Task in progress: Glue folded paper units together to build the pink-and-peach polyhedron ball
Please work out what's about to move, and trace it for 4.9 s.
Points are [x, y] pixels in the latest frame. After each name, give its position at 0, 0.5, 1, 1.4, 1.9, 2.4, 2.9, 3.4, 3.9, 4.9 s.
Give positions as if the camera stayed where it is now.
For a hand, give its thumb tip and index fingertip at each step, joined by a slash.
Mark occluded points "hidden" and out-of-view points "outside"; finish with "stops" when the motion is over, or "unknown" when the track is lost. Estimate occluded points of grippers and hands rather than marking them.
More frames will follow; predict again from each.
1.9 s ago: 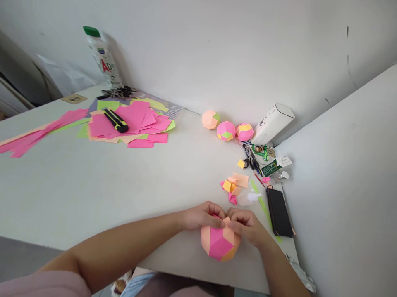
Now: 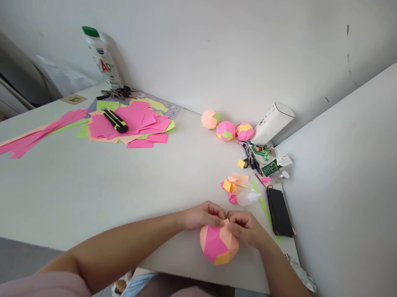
right hand: [229, 225]/[234, 233] [228, 225]/[234, 234] [228, 225]/[234, 233] [227, 225]/[233, 233] [226, 225]/[233, 232] [226, 225]/[234, 232] [226, 225]/[233, 232] [228, 224]/[235, 232] [235, 208]/[231, 216] [239, 199]/[248, 186]

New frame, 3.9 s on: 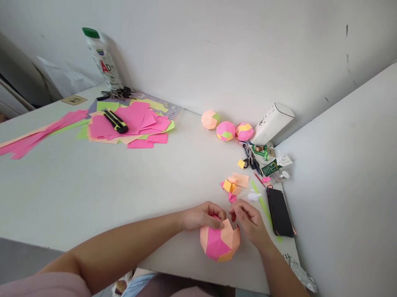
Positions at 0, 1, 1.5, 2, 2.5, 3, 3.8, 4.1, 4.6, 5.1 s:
small clear glue bottle: [249, 197] [245, 196] [250, 207] [255, 214] [254, 216] stops
right hand: [235, 208]/[231, 216] [239, 199]/[248, 186] [246, 214]/[252, 201] [263, 217]/[255, 207] [257, 218]/[253, 210] [259, 217]/[253, 210] [260, 215]/[252, 209] [259, 214]/[252, 208] [258, 216]/[253, 210] [258, 219]/[253, 211]

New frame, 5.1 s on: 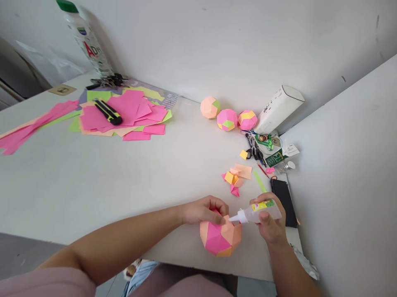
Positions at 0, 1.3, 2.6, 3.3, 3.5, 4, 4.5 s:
small clear glue bottle: [259, 212] [258, 214] [256, 209] [270, 188] [269, 180] [261, 179] [266, 183]
right hand: [262, 213]/[256, 204] [257, 214]/[257, 205] [256, 204]/[253, 201] [278, 185]/[272, 183] [266, 185]/[275, 186] [256, 183]/[266, 192] [255, 182]/[263, 176]

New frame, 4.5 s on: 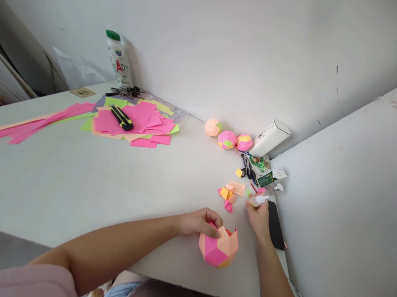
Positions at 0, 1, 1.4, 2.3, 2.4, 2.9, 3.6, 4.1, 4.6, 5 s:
large pink-and-peach paper ball: [218, 246] [219, 245] [219, 246] [218, 241] [219, 238] [220, 235] [226, 212] stops
folded pink paper unit: [228, 206] [226, 206] [224, 206] [226, 215] [226, 216] [232, 219] [241, 222] [239, 218] [241, 212] [238, 213]
left hand: [219, 239]/[215, 235] [221, 238]/[216, 235] [221, 237]/[215, 234] [221, 232]/[215, 230] [221, 229]/[215, 227] [222, 220]/[218, 220] [225, 215]/[230, 197] [222, 214]/[225, 193] [222, 213]/[225, 194] [219, 210]/[223, 192]
right hand: [247, 200]/[254, 195] [229, 209]/[227, 207] [232, 210]/[223, 208] [233, 218]/[227, 214] [233, 219]/[225, 217] [233, 228]/[229, 220] [237, 222]/[238, 221] [241, 220]/[235, 223] [243, 213]/[239, 214] [240, 212]/[237, 212]

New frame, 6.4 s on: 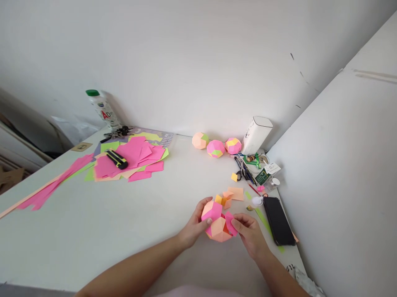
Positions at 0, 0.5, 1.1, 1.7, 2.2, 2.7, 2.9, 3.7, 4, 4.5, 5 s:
left hand: [211, 217]/[212, 199] [213, 220]/[212, 200] [214, 224]/[211, 200] [216, 225]/[214, 203] [215, 225]/[215, 204] [216, 225]/[215, 205] [216, 225]/[215, 205] [215, 223]/[214, 204] stops
right hand: [232, 220]/[230, 221] [230, 222]/[231, 228] [230, 222]/[232, 231] [230, 221]/[232, 230] [230, 221]/[232, 229] [230, 220]/[231, 228] [230, 221]/[231, 229] [230, 222]/[232, 231] stops

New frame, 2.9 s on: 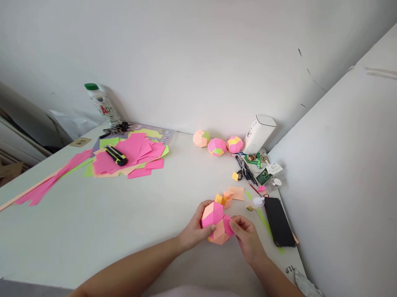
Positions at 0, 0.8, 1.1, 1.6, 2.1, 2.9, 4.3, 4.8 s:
left hand: [216, 226]/[215, 205] [215, 224]/[214, 204] [215, 222]/[213, 203] [214, 221]/[212, 203] [214, 222]/[212, 202] [216, 231]/[219, 204] [215, 222]/[216, 203] [220, 242]/[216, 206]
right hand: [230, 221]/[231, 229] [230, 222]/[232, 232] [230, 222]/[233, 232] [230, 222]/[233, 234] [230, 223]/[233, 235] [228, 226]/[230, 235] [226, 233]/[219, 226] [227, 228]/[225, 234]

